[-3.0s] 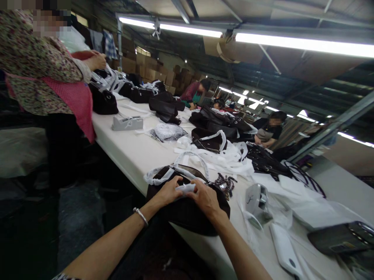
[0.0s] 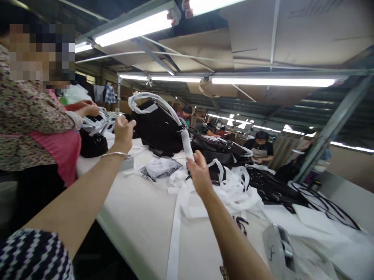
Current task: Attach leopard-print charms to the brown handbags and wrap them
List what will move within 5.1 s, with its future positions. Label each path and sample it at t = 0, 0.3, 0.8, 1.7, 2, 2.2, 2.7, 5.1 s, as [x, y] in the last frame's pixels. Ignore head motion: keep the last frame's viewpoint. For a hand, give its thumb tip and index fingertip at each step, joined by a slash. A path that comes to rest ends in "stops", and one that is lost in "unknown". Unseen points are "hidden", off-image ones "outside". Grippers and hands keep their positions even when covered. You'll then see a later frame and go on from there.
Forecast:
dark brown handbag with wrapped handles and rolled strap: [160, 127] [152, 147] stops
dark brown handbag with wrapped handles: [215, 172] [215, 172] [215, 172] [215, 172] [215, 172] [215, 172] [215, 172] [205, 159]
pile of white wrapping strips: [228, 194] [228, 194] [228, 194] [227, 187] [222, 186] [220, 186] [216, 183] [207, 189]
left hand: [140, 128]/[135, 125] [161, 212]/[162, 204] [184, 240]/[186, 225] [199, 208]/[202, 208] [200, 209]/[204, 211] [200, 209]/[204, 208] [198, 207]/[201, 198] [202, 209]/[203, 205]
right hand: [188, 165]/[186, 159] outside/[157, 260] [217, 261]/[208, 258] [216, 215]/[215, 214] [216, 209]/[214, 208] [222, 204]/[218, 193] [210, 196]/[208, 183] [213, 142]/[211, 142]

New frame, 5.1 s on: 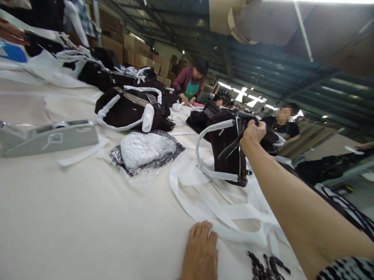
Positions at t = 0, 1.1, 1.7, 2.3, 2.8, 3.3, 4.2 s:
dark brown handbag with wrapped handles: [228, 148] [191, 153] stops
pile of white wrapping strips: [228, 206] [259, 200] [248, 180] [260, 189] [250, 185] [254, 188] [269, 202]
right hand: [256, 118]/[251, 118] [250, 237]/[251, 211] [230, 175]/[232, 173] [253, 207]/[250, 188] [257, 214]/[255, 206] [283, 220]/[279, 218] outside

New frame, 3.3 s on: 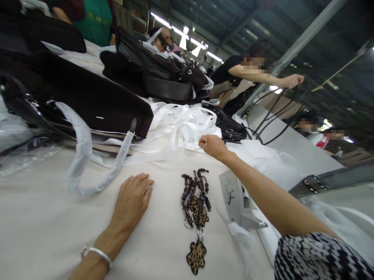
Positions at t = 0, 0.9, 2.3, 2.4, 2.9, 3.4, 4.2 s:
pile of white wrapping strips: [181, 128] [193, 135] stops
left hand: [150, 188]/[153, 182] [151, 191]/[151, 182] [156, 227]/[153, 205] [155, 226]/[153, 205] [156, 232]/[157, 211] [159, 235]/[157, 211] outside
right hand: [201, 144]/[200, 144] [237, 255]/[230, 238] [254, 238]/[252, 221] [254, 237]/[251, 220] [263, 225]/[255, 212] outside/[215, 256] outside/[198, 263]

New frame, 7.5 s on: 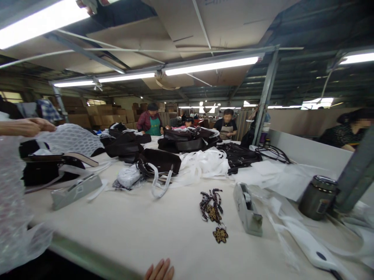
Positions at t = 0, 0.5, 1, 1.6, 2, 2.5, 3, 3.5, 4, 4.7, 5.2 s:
white wrapping strip: hidden hidden hidden hidden hidden hidden hidden [179, 183] [179, 181] [172, 241] outside
white wrapping strip: hidden hidden hidden hidden hidden hidden hidden hidden [162, 186] [146, 228] [143, 219]

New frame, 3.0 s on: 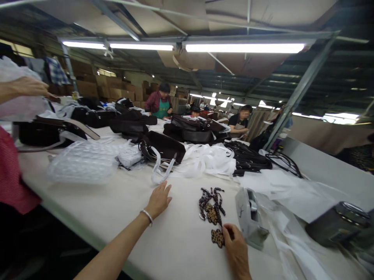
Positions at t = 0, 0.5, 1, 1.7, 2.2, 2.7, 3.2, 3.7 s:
white wrapping strip: hidden [180, 174] [180, 173] [166, 239] outside outside [184, 242] [191, 235]
white wrapping strip: hidden hidden [161, 173] [140, 217] [137, 206] [135, 197] stops
left hand: [168, 199]/[170, 188] [175, 180]/[174, 176] [168, 182]/[171, 185] outside unknown
right hand: [224, 227]/[224, 227] [221, 228]/[222, 223] [222, 227]/[221, 224] [222, 228]/[224, 222] [187, 241]/[185, 224] [177, 259]/[175, 241] [193, 248]/[186, 240] [192, 243]/[192, 231]

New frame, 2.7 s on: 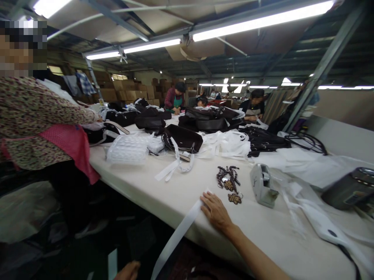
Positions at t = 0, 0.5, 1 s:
white wrapping strip: [180, 232] [206, 197] [211, 194]
left hand: [147, 252]/[151, 251] [206, 198]/[205, 197] [208, 199]/[211, 194]
right hand: [202, 207]/[200, 197] [213, 200]/[208, 195] [213, 197]/[212, 191]

